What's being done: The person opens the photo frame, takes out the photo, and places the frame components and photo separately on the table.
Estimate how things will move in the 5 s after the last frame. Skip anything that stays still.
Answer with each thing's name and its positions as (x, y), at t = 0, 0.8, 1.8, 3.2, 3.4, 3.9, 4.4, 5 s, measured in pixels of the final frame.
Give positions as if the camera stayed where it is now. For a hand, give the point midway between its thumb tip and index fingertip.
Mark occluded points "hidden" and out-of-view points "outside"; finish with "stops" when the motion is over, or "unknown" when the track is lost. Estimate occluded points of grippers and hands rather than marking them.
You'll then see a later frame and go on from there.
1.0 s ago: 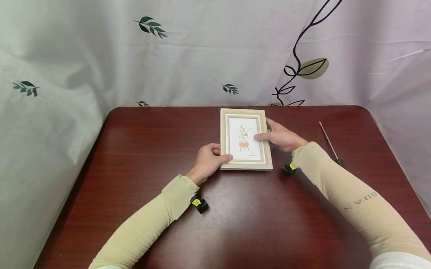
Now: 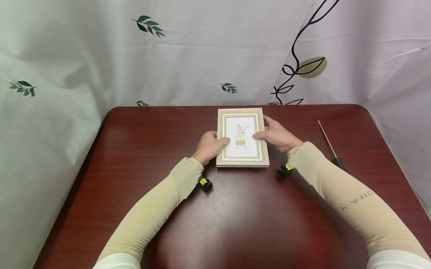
cream picture frame: (242, 137) (242, 138) (242, 138) (224, 133) (214, 132) (197, 131) (183, 135) (172, 137)
left hand: (223, 139) (222, 143) (221, 144) (202, 131) (193, 130) (173, 130) (159, 130) (148, 134)
right hand: (255, 125) (256, 126) (254, 127) (241, 121) (232, 122) (213, 125) (198, 129) (186, 133)

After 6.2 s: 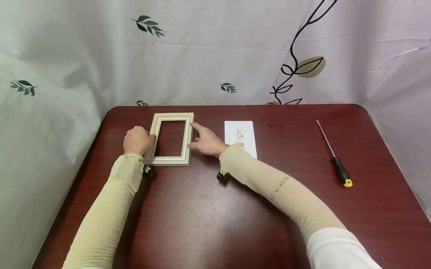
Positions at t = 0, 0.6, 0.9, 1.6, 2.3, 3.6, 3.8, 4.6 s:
clear plastic sheet: hidden hidden hidden (241, 140) (244, 140) (257, 141) (263, 140) hidden
left hand: (146, 138) (179, 118) (206, 126) (232, 141) (230, 145) stops
right hand: (185, 134) (210, 124) (222, 128) (235, 140) (239, 143) (259, 142) (264, 143) unknown

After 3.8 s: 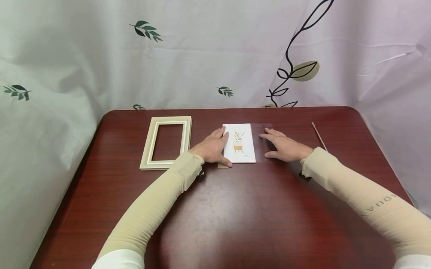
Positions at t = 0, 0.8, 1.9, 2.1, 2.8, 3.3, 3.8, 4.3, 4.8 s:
white photo with plant illustration: (238, 143) (238, 143) (238, 143) (238, 143) (238, 143) (240, 143) (242, 144) (243, 143) (247, 142)
clear plastic sheet: (260, 143) hidden (276, 142) (278, 143) (287, 142) stops
brown backing board: (224, 164) (224, 164) (224, 164) (224, 164) (224, 164) (224, 164) (223, 163) (226, 154) (228, 145)

